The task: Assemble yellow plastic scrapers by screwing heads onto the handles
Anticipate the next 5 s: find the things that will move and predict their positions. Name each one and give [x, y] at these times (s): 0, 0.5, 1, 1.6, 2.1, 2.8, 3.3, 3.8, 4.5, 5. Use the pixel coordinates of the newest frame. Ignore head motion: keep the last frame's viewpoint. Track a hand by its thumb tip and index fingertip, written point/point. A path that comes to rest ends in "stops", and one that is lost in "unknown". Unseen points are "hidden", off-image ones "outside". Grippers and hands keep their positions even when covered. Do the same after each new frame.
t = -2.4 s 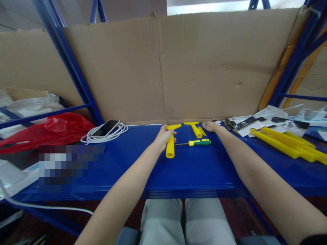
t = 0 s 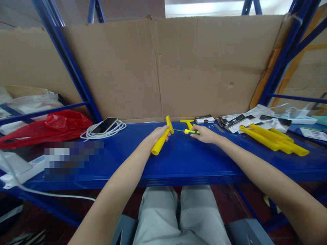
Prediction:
yellow plastic scraper with long handle: [162, 139] [162, 136] [162, 132] [162, 133] [159, 133] [160, 141] [161, 141] [161, 141] [162, 142] [165, 142]
green and yellow screwdriver: [190, 132] [192, 130] [194, 128] [194, 127] [193, 125] [190, 131] stops
right hand: [191, 135]/[191, 132] [193, 133]/[193, 130] [196, 131]/[195, 128] [197, 130]/[196, 127] [195, 128]/[195, 125] [192, 134]/[191, 131] stops

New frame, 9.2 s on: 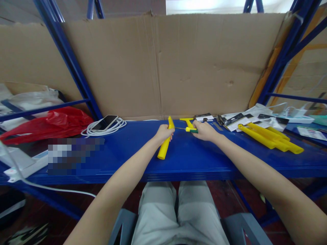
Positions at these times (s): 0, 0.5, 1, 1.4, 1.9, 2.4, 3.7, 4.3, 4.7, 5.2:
yellow plastic scraper with long handle: [166, 140] [165, 139] [166, 139] [165, 139] [165, 140] [165, 139] [172, 141] [173, 142] [171, 139] [192, 130]
green and yellow screwdriver: [191, 130] [190, 130] [191, 131] [190, 129] [191, 130] [191, 130] [188, 137] stops
left hand: [173, 132]/[173, 132] [173, 131]/[173, 131] [173, 132]/[173, 132] [172, 132]/[173, 132] [173, 132]/[174, 132] [173, 132]/[173, 132] [180, 134]/[182, 134] [181, 135]/[182, 136] [178, 132]/[180, 133] [199, 123]/[202, 122]
right hand: [193, 132]/[193, 128] [192, 132]/[192, 129] [192, 133]/[193, 131] [190, 132]/[192, 128] [190, 132]/[192, 129] [189, 132]/[192, 131] [185, 129]/[185, 130] [186, 131]/[186, 131] [200, 120]/[200, 121] [213, 124]/[213, 124]

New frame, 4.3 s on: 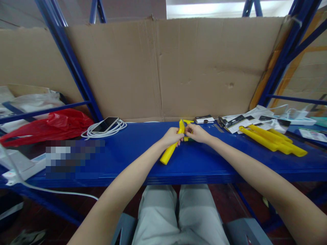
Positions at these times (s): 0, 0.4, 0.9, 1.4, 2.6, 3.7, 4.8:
yellow plastic scraper with long handle: [173, 144] [171, 141] [193, 132] [204, 130] [164, 137] [166, 140] [162, 139]
left hand: [182, 137]/[183, 138] [179, 134]/[181, 135] [200, 124]/[202, 124] [210, 123]/[212, 123] [168, 126]/[163, 121] [172, 131]/[167, 124] [169, 131]/[166, 126]
right hand: [186, 133]/[186, 133] [201, 122]/[200, 123] [214, 125]/[213, 126] [219, 118]/[216, 119] [215, 131]/[207, 130] [218, 126]/[212, 127] [191, 142]/[189, 140]

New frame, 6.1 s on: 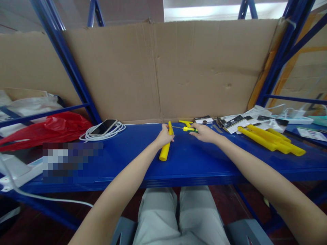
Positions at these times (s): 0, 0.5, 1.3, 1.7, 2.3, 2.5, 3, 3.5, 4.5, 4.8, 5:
right hand: [190, 132]/[189, 129] [195, 131]/[193, 127] [192, 128]/[193, 127] [192, 130]/[194, 126] [193, 131]/[194, 126] [191, 131]/[193, 126] [194, 131]/[195, 126] [193, 133]/[196, 131] [194, 131]/[195, 126] stops

